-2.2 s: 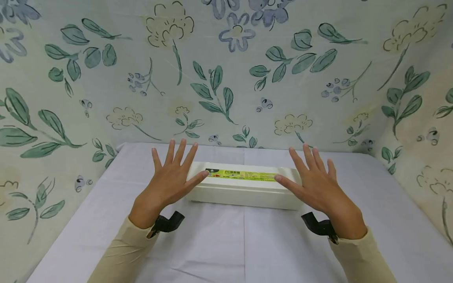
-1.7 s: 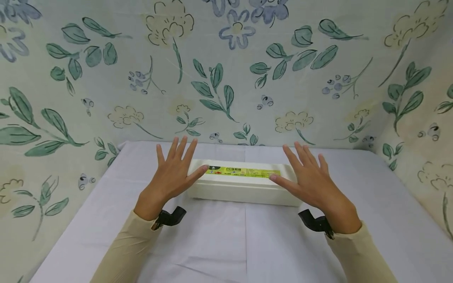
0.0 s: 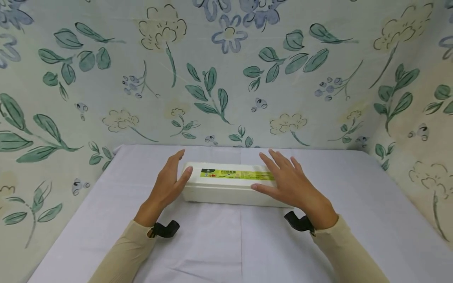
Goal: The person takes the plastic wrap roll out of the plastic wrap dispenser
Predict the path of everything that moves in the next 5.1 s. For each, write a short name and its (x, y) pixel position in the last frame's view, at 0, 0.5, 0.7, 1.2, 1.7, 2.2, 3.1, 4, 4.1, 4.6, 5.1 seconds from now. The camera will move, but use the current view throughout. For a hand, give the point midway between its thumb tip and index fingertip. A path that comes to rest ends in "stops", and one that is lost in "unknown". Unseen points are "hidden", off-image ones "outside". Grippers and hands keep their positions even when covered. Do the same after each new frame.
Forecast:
left hand: (191, 159) (185, 162) (185, 163) (188, 168) (195, 177) (196, 178) stops

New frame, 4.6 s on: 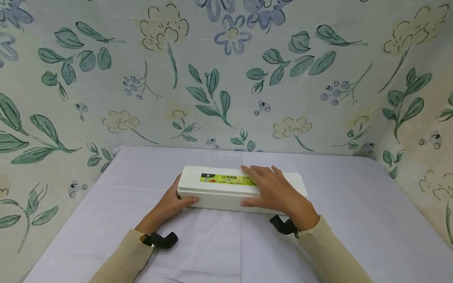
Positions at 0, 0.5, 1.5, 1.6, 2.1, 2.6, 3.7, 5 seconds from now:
white dispenser lid with green label: (240, 179) (240, 179) (241, 179) (241, 179) (241, 180) (243, 178) (254, 171) (277, 163)
right hand: (245, 186) (247, 186) (248, 186) (248, 186) (247, 186) (249, 184) (260, 178) (280, 169)

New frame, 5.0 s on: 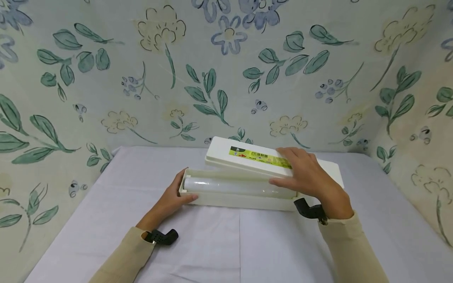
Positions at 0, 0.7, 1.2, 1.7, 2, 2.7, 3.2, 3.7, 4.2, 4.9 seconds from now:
white dispenser lid with green label: (273, 160) (274, 160) (274, 160) (273, 160) (273, 160) (276, 160) (278, 160) (282, 158) (284, 155) (297, 159)
right hand: (276, 166) (277, 165) (277, 163) (277, 164) (277, 164) (278, 164) (280, 163) (283, 162) (287, 159) (298, 162)

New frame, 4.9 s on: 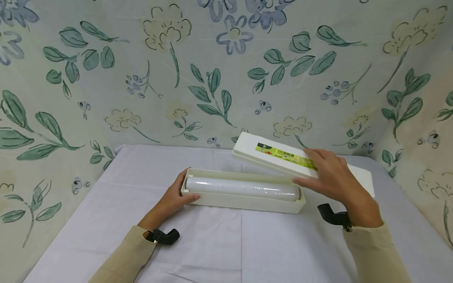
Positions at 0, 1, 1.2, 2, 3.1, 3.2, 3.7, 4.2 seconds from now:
white dispenser lid with green label: (301, 161) (315, 161) (320, 163) (325, 163) (331, 163) stops
right hand: (303, 164) (317, 167) (320, 166) (326, 166) (331, 166) stops

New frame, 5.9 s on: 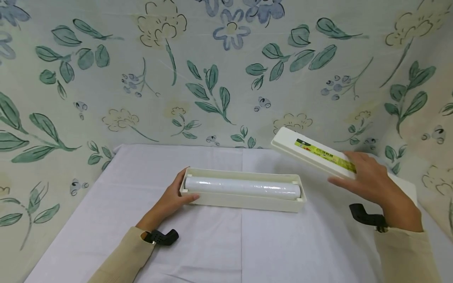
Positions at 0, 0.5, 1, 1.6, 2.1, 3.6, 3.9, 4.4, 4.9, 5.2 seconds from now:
white dispenser lid with green label: (341, 162) (343, 164) (346, 165) (348, 166) (350, 166) (351, 169) (352, 169) (352, 172) stops
right hand: (339, 165) (340, 166) (343, 168) (345, 168) (348, 169) (350, 171) (350, 171) (350, 173) stops

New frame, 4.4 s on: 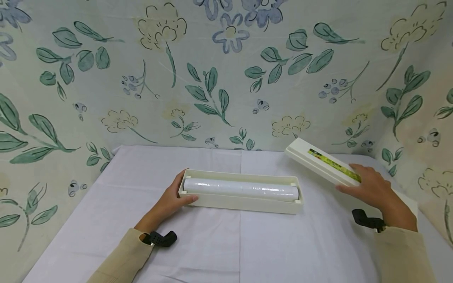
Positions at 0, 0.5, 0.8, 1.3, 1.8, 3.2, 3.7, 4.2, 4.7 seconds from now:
white dispenser lid with green label: (350, 174) (350, 175) (351, 176) (351, 178) (352, 180) (352, 182) stops
right hand: (348, 175) (348, 177) (349, 178) (349, 180) (349, 182) (351, 186) stops

